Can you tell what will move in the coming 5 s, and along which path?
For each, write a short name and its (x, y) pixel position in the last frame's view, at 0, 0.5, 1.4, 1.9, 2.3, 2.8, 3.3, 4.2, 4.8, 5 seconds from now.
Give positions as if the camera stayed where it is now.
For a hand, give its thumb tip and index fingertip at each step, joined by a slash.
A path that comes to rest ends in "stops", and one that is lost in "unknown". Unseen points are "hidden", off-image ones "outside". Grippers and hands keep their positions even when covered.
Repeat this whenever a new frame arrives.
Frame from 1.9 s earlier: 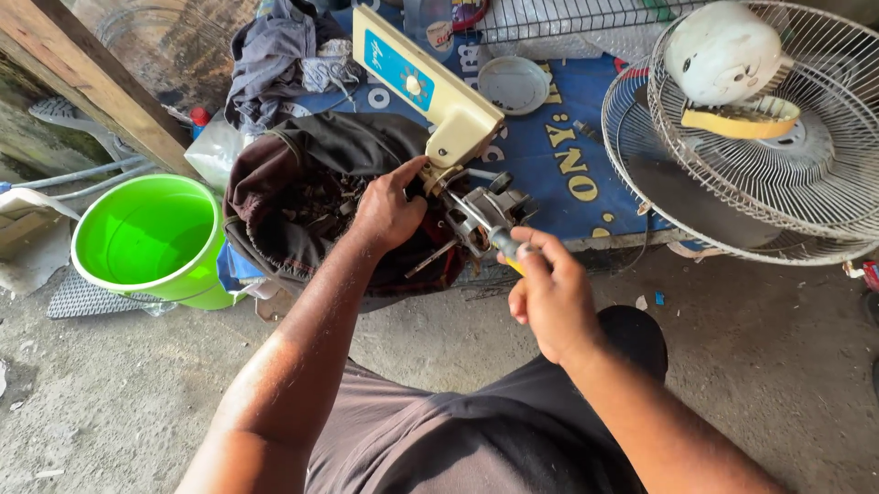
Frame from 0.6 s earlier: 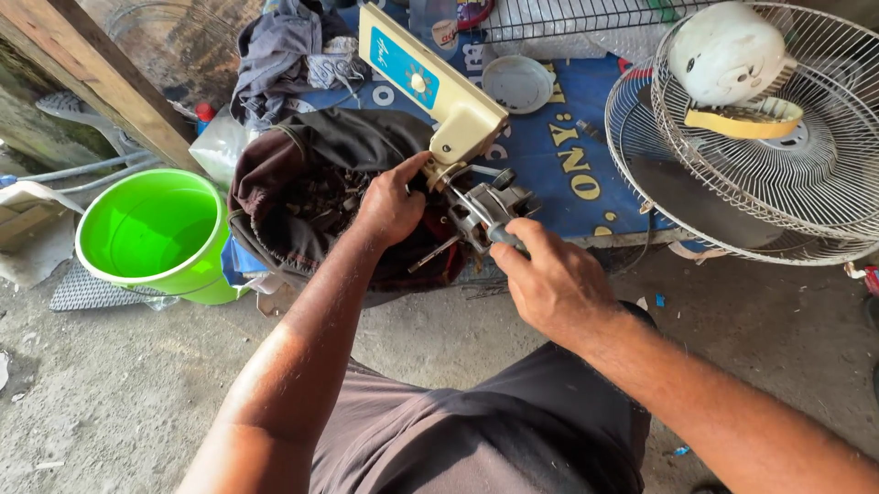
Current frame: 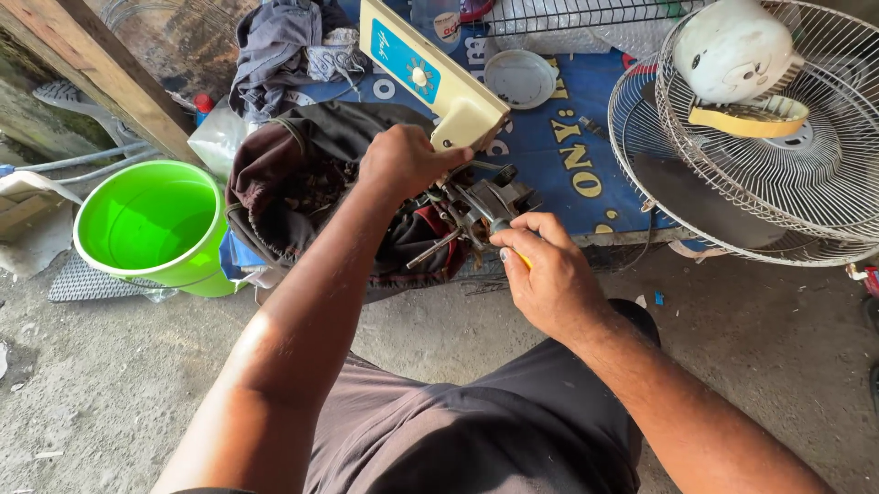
yellow and black screwdriver: (499, 226) (572, 159) (576, 164) (583, 147) (588, 135) (584, 133) (515, 175) (489, 236) (482, 233) (485, 222)
left hand: (465, 162)/(423, 165) (461, 170)/(426, 154) (434, 183)/(429, 150) (433, 185)/(429, 145) (432, 184)/(428, 147) (436, 184)/(432, 147) (438, 189)/(429, 143) (441, 196)/(429, 146) (431, 193)/(430, 146) (429, 192)/(430, 147)
right hand: (505, 252)/(497, 237) (577, 183)/(566, 167) (482, 168)/(483, 164) (581, 176)/(598, 136) (597, 178)/(608, 151) (579, 152)/(591, 142) (532, 204)/(529, 161) (503, 253)/(500, 232) (504, 249)/(499, 216) (511, 253)/(488, 223)

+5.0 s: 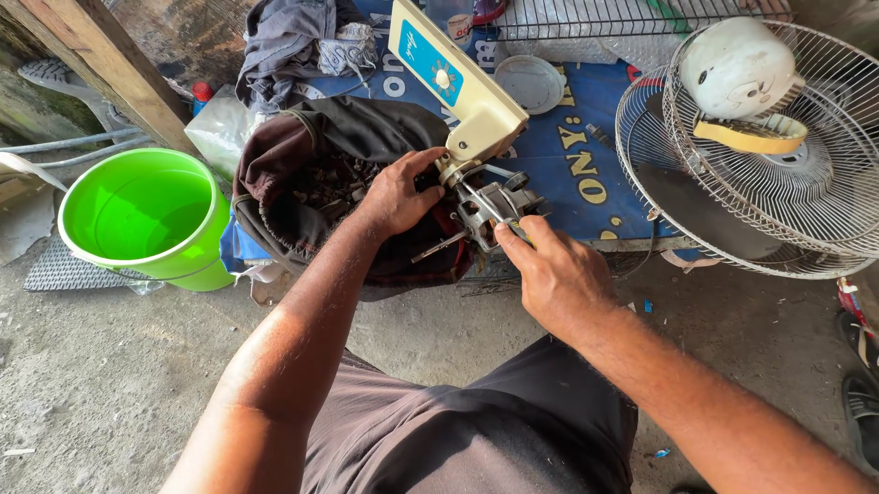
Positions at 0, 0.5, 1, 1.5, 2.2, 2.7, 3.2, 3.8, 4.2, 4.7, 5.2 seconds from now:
cream fan base with attached motor: (474, 137) (474, 136) (471, 135) (472, 132) (481, 128) (496, 108) (500, 101) (481, 98) stops
yellow and black screwdriver: (508, 225) (593, 174) (613, 182) stops
left hand: (439, 194)/(442, 149) (450, 179)/(445, 144) (447, 175)/(440, 143) (444, 177)/(442, 148) (450, 168)/(446, 136) (467, 116)/(461, 108) (498, 111)/(495, 141) (481, 105)/(489, 129) stops
right hand: (524, 257)/(502, 227) (587, 196)/(577, 179) (489, 168)/(490, 167) (491, 168)/(492, 171) (539, 174)/(526, 180) (570, 121)/(559, 123) (560, 125)/(556, 109) (572, 119)/(565, 98) (566, 113)/(561, 96) (562, 117)/(560, 97) (558, 108)/(558, 100)

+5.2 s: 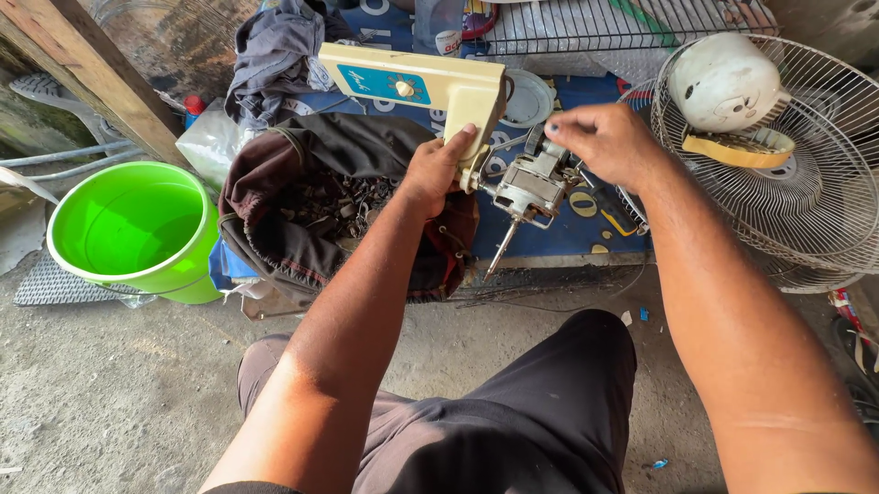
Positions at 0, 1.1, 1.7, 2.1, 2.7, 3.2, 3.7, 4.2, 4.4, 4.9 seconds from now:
left hand: (469, 127)/(476, 150) (461, 126)/(468, 145) (456, 126)/(462, 146) (454, 127)/(464, 143) stops
right hand: (550, 130)/(550, 121) (505, 138)/(503, 131) (518, 142)/(528, 127) (516, 142)/(530, 126) (514, 145)/(530, 129) (517, 145)/(530, 133) (519, 141)/(524, 142) (517, 133)/(525, 134) (517, 132)/(526, 133) (597, 134)/(568, 153)

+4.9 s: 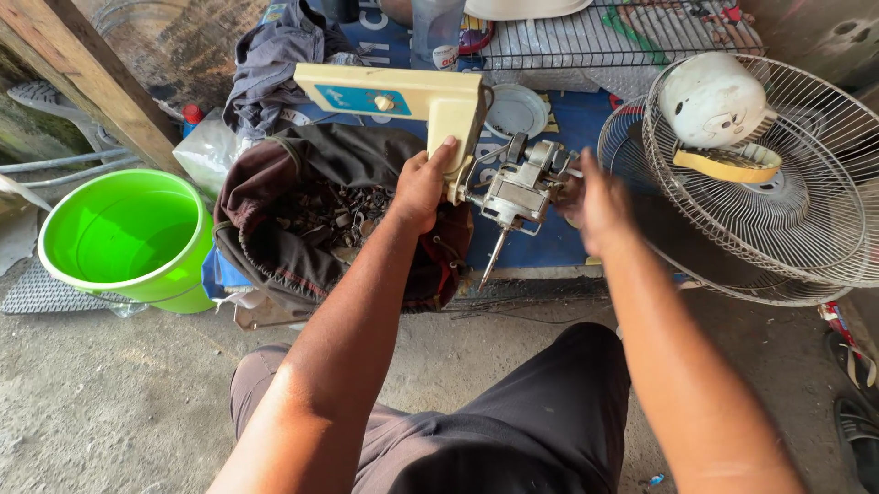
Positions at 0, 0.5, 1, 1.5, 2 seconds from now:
cream fan base with attached motor: (452, 134) (455, 138) (465, 138) (474, 141) (466, 139)
left hand: (449, 140)/(457, 155) (448, 147)/(456, 156) (463, 146)/(462, 160) (482, 174)/(467, 152) (399, 192)/(407, 188)
right hand: (589, 152)/(561, 169) (552, 224)/(547, 217) (566, 222)/(562, 209) (570, 216)/(572, 201) (485, 205)/(490, 184)

